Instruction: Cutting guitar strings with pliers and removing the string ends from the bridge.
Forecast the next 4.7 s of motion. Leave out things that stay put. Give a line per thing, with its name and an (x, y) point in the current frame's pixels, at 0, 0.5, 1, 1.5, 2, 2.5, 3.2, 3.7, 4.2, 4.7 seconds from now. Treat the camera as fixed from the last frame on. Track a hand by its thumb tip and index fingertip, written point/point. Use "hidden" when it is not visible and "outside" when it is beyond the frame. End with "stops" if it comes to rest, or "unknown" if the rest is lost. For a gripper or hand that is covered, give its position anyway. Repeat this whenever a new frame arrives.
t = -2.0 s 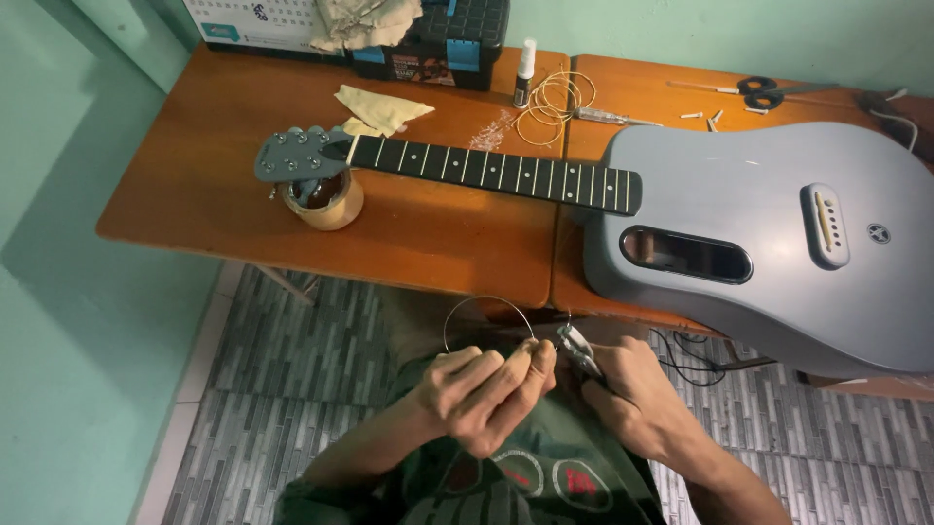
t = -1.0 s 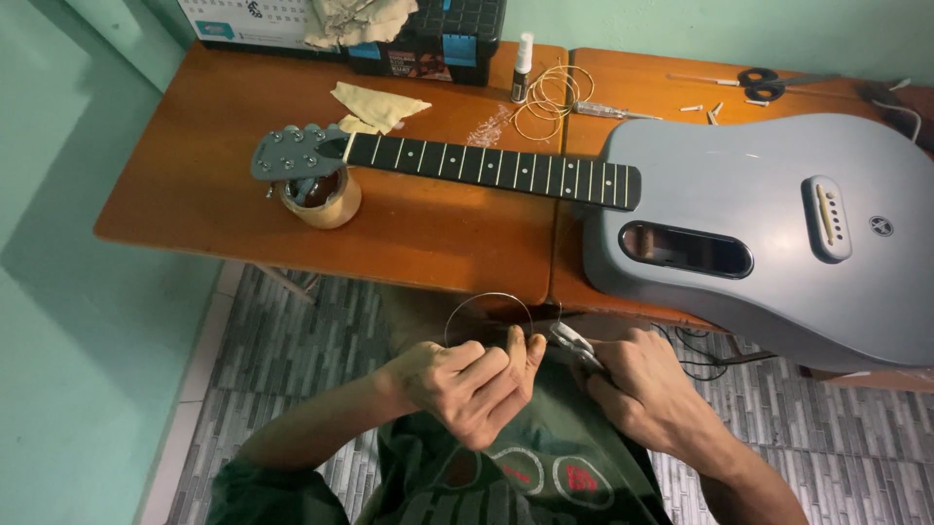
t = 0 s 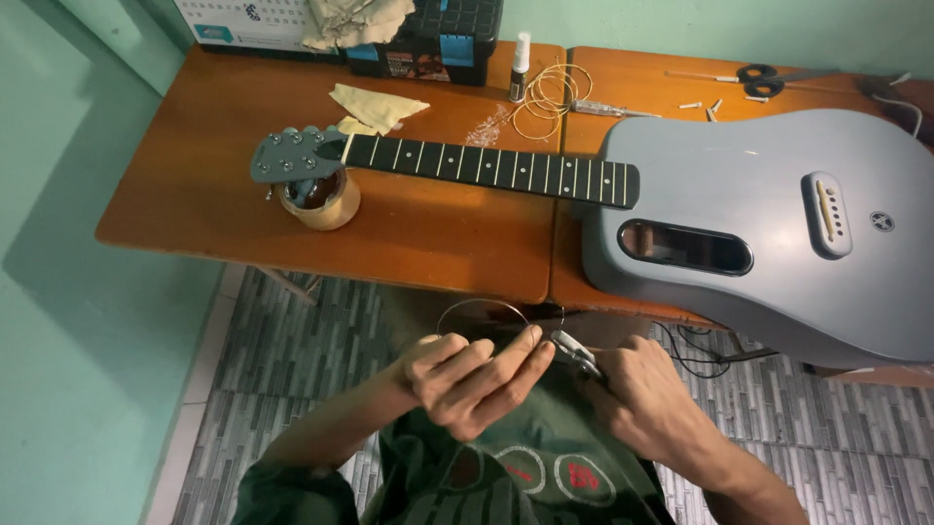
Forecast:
metal pliers: (579, 357) (577, 369) (577, 370) (615, 348) (629, 300) (495, 258) (498, 228) (479, 240) (486, 211) (497, 221)
thin looped silver guitar string: (483, 311) (480, 323) (481, 326) (517, 318) (537, 339) (509, 333) (525, 316) (435, 288) (527, 292) (556, 312)
left hand: (550, 349)/(549, 347) (541, 358)/(543, 359) (544, 359)/(543, 360) (521, 340)/(521, 335) (528, 307)/(556, 303) (502, 320)/(524, 281) (520, 321)/(514, 236) (395, 305)/(378, 214) (509, 300)/(507, 216) (542, 323)/(545, 233)
right hand: (586, 378)/(624, 396) (589, 391)/(616, 403) (591, 391)/(609, 398) (621, 395)/(589, 380) (598, 309)/(578, 301) (506, 297)/(494, 244) (506, 245)/(506, 235) (491, 245)/(476, 223) (515, 220)/(511, 237) (643, 283)/(626, 262)

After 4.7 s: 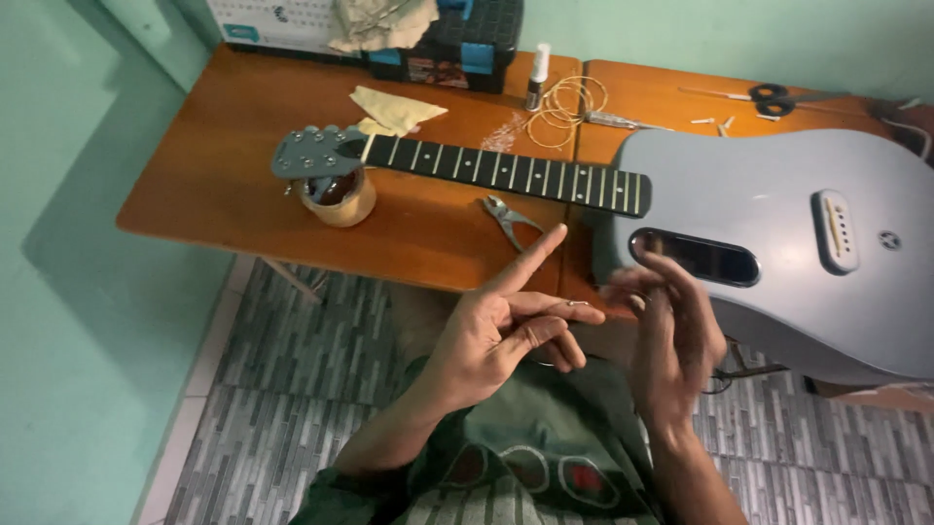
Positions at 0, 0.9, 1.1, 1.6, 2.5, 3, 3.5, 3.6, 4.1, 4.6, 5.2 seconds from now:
thin looped silver guitar string: (575, 308) (650, 302) (651, 301) (662, 306) (619, 298) (603, 292) (594, 312) (596, 316) (585, 301) (589, 312) (601, 307)
left hand: (562, 317)/(566, 232) (611, 326)/(612, 222) (607, 337)/(610, 231) (625, 376)/(626, 272) (585, 312)/(601, 253) (607, 297)/(611, 284) (616, 308)/(617, 295) (615, 307)/(620, 299) (585, 292)/(585, 288) (586, 291)/(598, 290) (604, 301)/(610, 296)
right hand: (659, 285)/(644, 264) (670, 301)/(701, 292) (667, 290)/(705, 280) (677, 285)/(685, 284) (642, 303)/(625, 292) (622, 282)/(610, 295) (625, 301)/(602, 312) (628, 312)/(604, 311) (614, 294)/(591, 290) (598, 310)/(595, 314) (633, 283)/(622, 288)

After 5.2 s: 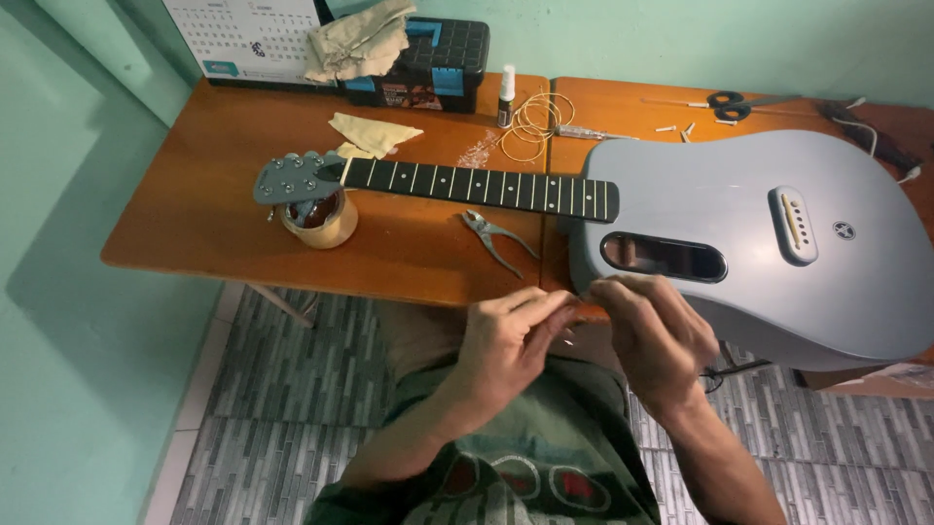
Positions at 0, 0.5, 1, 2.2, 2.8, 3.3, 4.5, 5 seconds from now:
thin looped silver guitar string: (575, 312) (668, 160) (612, 104) hidden hidden (624, 108) stops
small clear-handled screwdriver: (590, 133) (590, 133) (590, 133) (671, 95) (686, 76) (775, 201) (768, 195) (774, 201)
left hand: (574, 306)/(580, 300) (458, 249)/(469, 236) (436, 256)/(446, 249) (629, 101)/(661, 86) (673, 81)/(673, 82) (762, 195)/(757, 197) (750, 183)/(766, 188) (753, 188)/(771, 196)
right hand: (599, 286)/(590, 292) (657, 137)/(670, 130) (613, 90)/(623, 90) (820, 212)/(812, 202) (859, 235)/(864, 220) (832, 215)/(826, 198) (820, 215)/(816, 200) (811, 212)/(818, 200)

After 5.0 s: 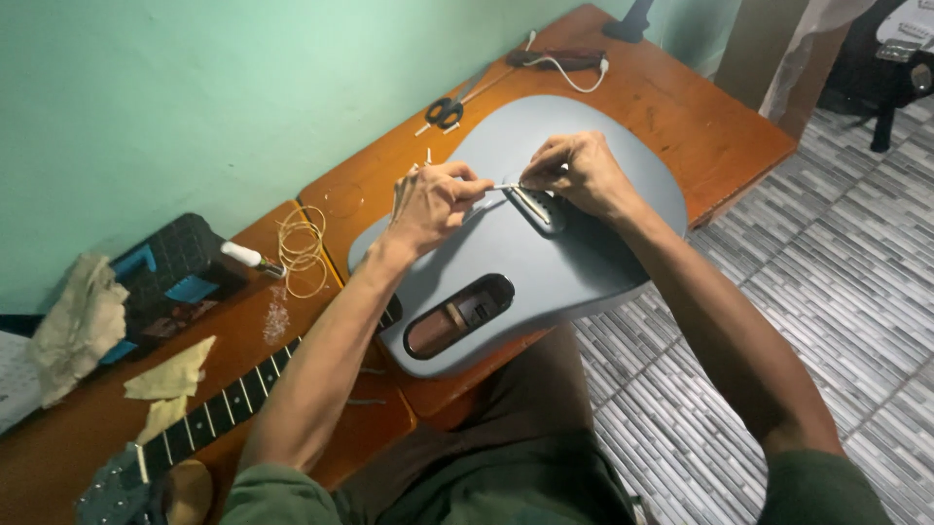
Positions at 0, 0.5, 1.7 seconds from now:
small clear-handled screwdriver: (504, 187) (495, 183) (383, 207)
left hand: (474, 199)/(491, 195) (467, 202)/(479, 187) (345, 189)/(341, 181)
right hand: (526, 186)/(521, 175) (523, 184)/(519, 176) (401, 143)/(391, 135)

